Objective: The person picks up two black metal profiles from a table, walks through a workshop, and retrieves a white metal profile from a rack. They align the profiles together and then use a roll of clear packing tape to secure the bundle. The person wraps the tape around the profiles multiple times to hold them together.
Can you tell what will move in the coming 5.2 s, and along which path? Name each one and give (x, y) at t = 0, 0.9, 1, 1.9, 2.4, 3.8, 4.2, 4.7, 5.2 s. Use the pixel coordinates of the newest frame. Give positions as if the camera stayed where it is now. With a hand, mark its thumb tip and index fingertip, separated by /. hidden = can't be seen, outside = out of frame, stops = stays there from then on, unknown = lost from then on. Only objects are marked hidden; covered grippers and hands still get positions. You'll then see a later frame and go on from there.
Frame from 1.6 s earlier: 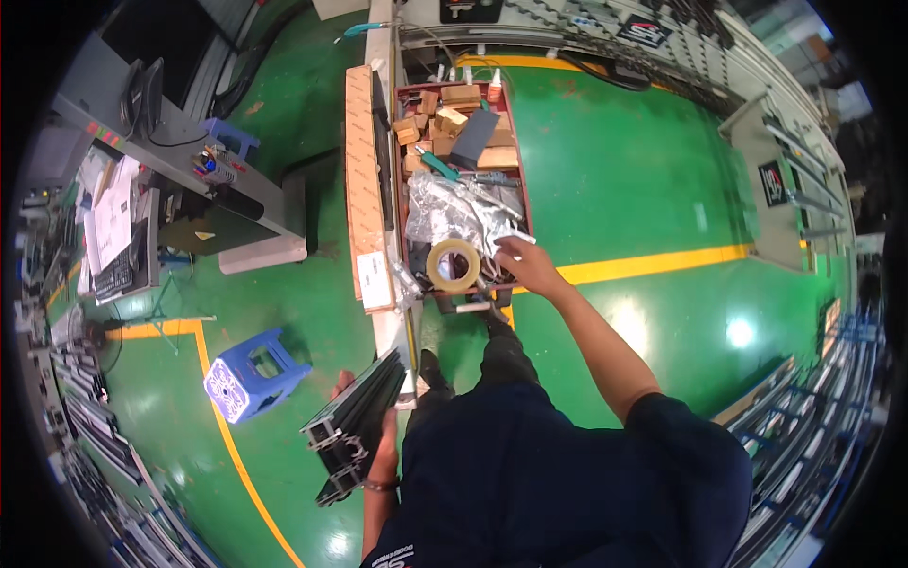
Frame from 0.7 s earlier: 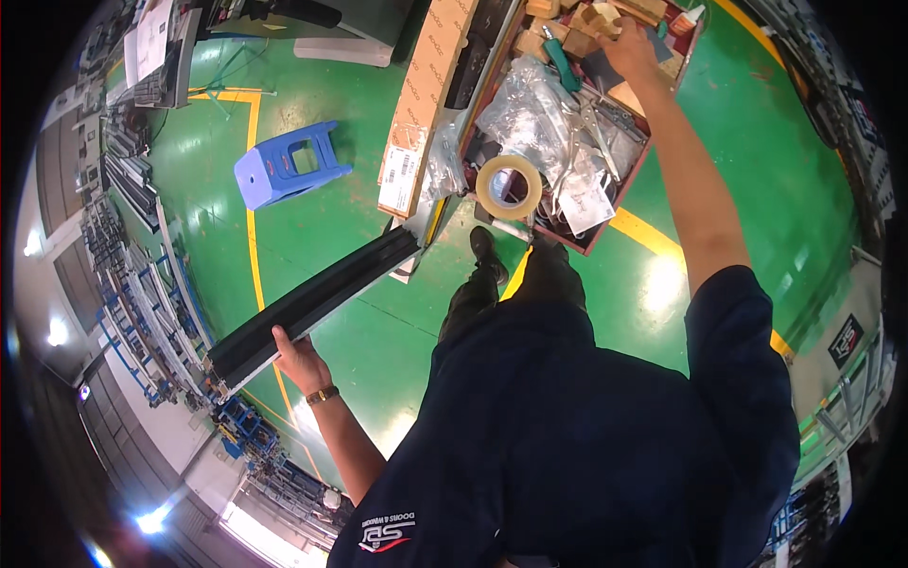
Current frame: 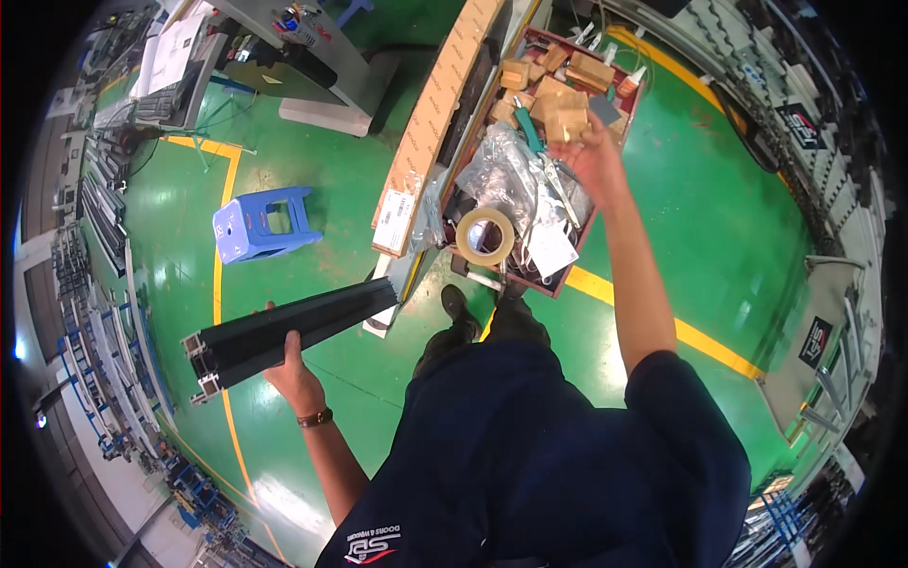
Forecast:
bundle of black and white metal profiles: (291, 331) (294, 337) (295, 338) (306, 352) (294, 327) (277, 334) (280, 335) (296, 345) (293, 346)
large brown wooden block: (590, 72) (590, 72) (590, 72) (565, 89) (327, 277) (224, 414) (184, 448) (228, 424) (237, 431)
small light wooden block: (565, 116) (556, 92) (554, 91) hidden hidden hidden (556, 96) stops
left hand: (293, 334)/(259, 312) (300, 345)/(261, 325) (299, 348)/(261, 330) (306, 373)/(288, 365) (326, 334)/(305, 323) (313, 340)/(290, 329) (309, 341)/(284, 328) (323, 340)/(296, 327) (326, 339)/(296, 325)
right hand: (585, 129)/(577, 108) (573, 95)/(581, 102) (570, 91)/(580, 96) (583, 87)/(590, 59) (366, 301)/(301, 228) (262, 417)/(194, 432) (222, 441)/(164, 467) (276, 430)/(201, 447) (277, 436)/(208, 453)

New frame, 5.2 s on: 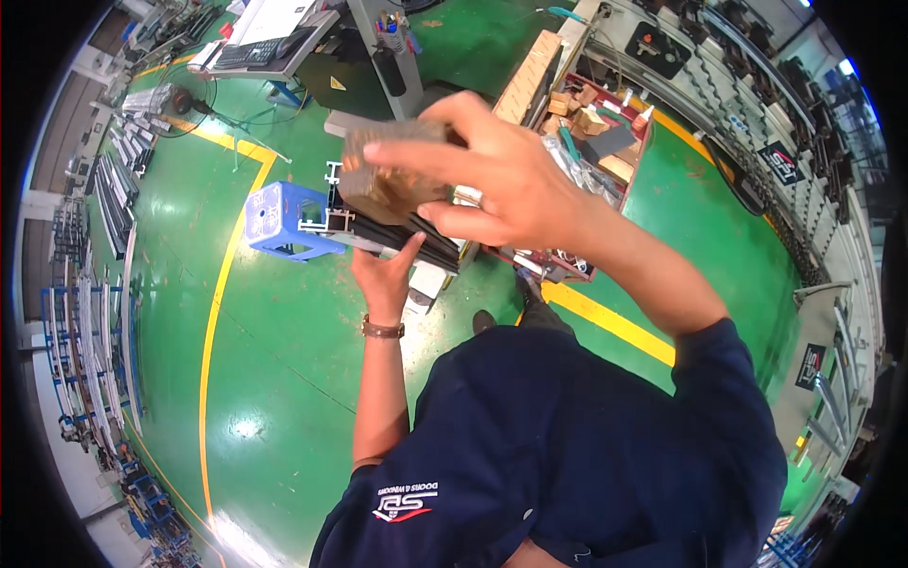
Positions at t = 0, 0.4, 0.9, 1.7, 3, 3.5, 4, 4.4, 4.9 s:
bundle of black and white metal profiles: (380, 236) (372, 216) (397, 288) (438, 287) (353, 313) (362, 273) (512, 226) (568, 258) (571, 270)
roll of clear packing tape: (536, 213) (536, 213) (536, 213) (536, 213) (533, 216) (545, 267) (595, 297) (617, 343) (590, 358)
large brown wooden block: (397, 170) (515, 119) (611, 213) (546, 195) hidden hidden hidden hidden hidden
left hand: (422, 230)/(391, 214) (399, 221)/(375, 213) (317, 289)/(327, 290) (364, 270)/(371, 278) (285, 308)/(295, 293) (327, 258)/(350, 254) (512, 194)/(506, 210) (606, 258)/(576, 251) (605, 289)/(591, 274)
right hand: (435, 198)/(377, 148) (541, 130)/(542, 68) (625, 206)/(624, 199) (553, 207)/(539, 171) (528, 243)/(528, 227) (549, 266)/(547, 264) (602, 300)/(597, 297) (623, 348)/(616, 348) (591, 368)/(587, 364)

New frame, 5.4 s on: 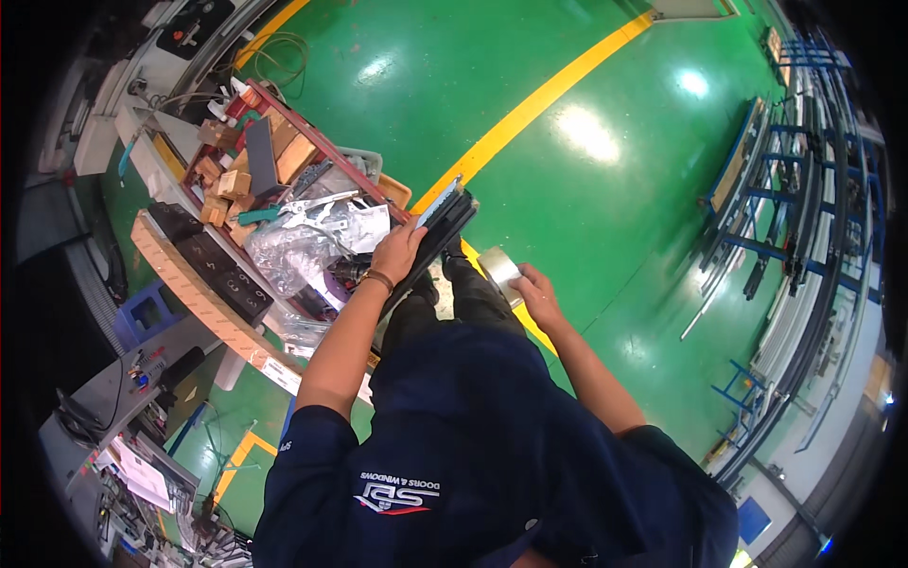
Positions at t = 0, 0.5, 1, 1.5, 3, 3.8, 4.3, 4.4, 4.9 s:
bundle of black and white metal profiles: (411, 256) (359, 260) (354, 263) (351, 269) (370, 233) (376, 240) (373, 244) (371, 242) (368, 237)
roll of clear packing tape: (502, 274) (494, 259) (457, 237) (447, 232) (465, 252) (427, 192) (428, 205) (429, 204) (428, 154)
left hand: (421, 231)/(416, 216) (397, 211)/(391, 200) (424, 219)/(424, 219) (405, 189)/(399, 194) (427, 221)/(424, 182) (429, 240)/(431, 194) (432, 249)/(437, 201) (432, 245)/(437, 198) (426, 226)/(420, 186)
right hand: (513, 281)/(506, 274) (506, 261)/(498, 255) (467, 241)/(462, 237) (437, 223)/(453, 227) (458, 243)/(459, 247) (440, 157)/(428, 196) (414, 199)/(423, 206) (414, 195)/(420, 202) (428, 129)/(422, 142)

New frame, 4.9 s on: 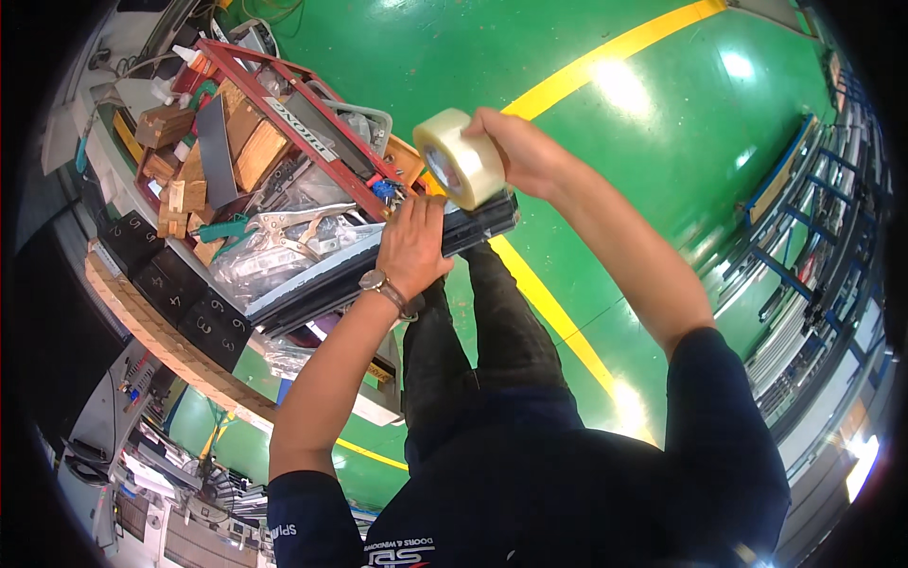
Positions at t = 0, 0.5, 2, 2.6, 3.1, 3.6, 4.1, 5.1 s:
bundle of black and white metal profiles: (366, 264) (353, 261) (363, 248) (364, 255) (344, 257) (355, 247) (403, 204) (268, 333)
roll of clear packing tape: (458, 158) (483, 228) (453, 165) (415, 139) (465, 216) (507, 304) (482, 209) (525, 286)
left hand: (445, 252)/(442, 200) (445, 234)/(428, 195) (441, 238)/(425, 190) (446, 248)/(429, 192) (449, 228)/(425, 192) (442, 222)/(418, 181) (445, 224)/(410, 168) (389, 430)/(267, 306)
right hand: (464, 122)/(451, 137) (475, 183)/(460, 198) (472, 142)/(452, 166) (390, 98)/(384, 126) (455, 154)/(443, 189) (504, 270)/(499, 292) (472, 217)/(488, 206) (518, 387)/(475, 346)

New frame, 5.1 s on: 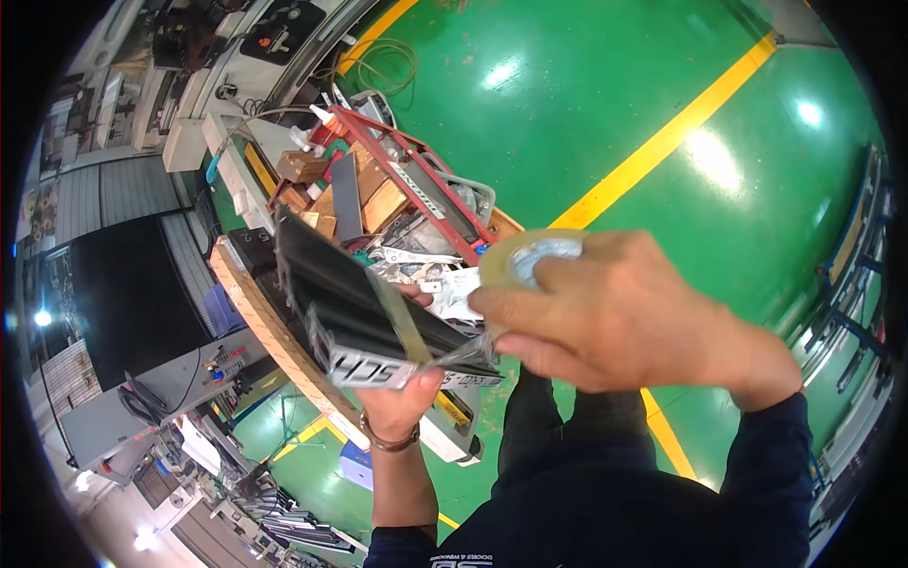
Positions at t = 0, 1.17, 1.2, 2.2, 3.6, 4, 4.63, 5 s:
bundle of black and white metal profiles: (376, 319) (316, 459) (315, 472) (367, 397) (448, 361) (444, 316) (470, 326) (457, 334)
roll of clear packing tape: (532, 273) (560, 340) (570, 345) (533, 296) (580, 324) (658, 276) (598, 291) (572, 298)
left hand: (443, 366)/(386, 286) (323, 502)/(283, 343) (309, 515)/(270, 348) (253, 439)/(302, 324) (328, 353)/(354, 319) (328, 373)/(344, 331) (391, 354)/(390, 354) (387, 366)/(388, 369)
right hand: (530, 346)/(499, 301) (560, 468)/(561, 453) (570, 487)/(578, 482) (533, 292)/(524, 283) (581, 297)/(580, 296) (674, 234)/(667, 234) (604, 245)/(601, 252) (575, 251)/(572, 256)

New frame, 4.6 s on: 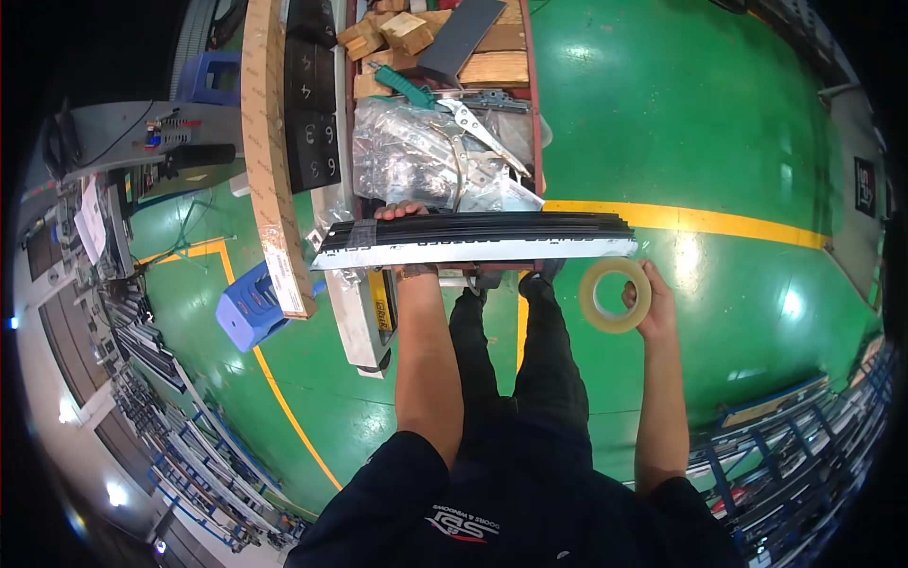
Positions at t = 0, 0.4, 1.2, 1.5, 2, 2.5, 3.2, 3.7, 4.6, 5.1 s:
bundle of black and white metal profiles: (475, 239) (469, 239) (465, 242) (472, 239) (475, 239) (475, 239) (490, 237) (488, 242) (476, 235) (498, 233)
roll of clear packing tape: (614, 294) (596, 284) (584, 274) (584, 275) (581, 290) (577, 281) (578, 266) (574, 272) (596, 282) (600, 281)
left hand: (374, 214)/(376, 214) (364, 224)/(366, 229) (342, 272)/(364, 250) (364, 278)/(380, 274) (562, 258)/(553, 243) (571, 218)/(561, 216) (554, 184)/(545, 180) (549, 191)/(543, 183) (548, 258)/(565, 202) (570, 250)/(586, 195)
right hand: (648, 264)/(642, 266) (631, 249)/(624, 251) (605, 239)/(602, 240) (601, 243)/(596, 242) (593, 255)/(592, 252) (583, 246)/(585, 238) (566, 266)/(585, 237) (563, 272)/(580, 241) (585, 282)/(604, 252) (597, 277)/(609, 260)

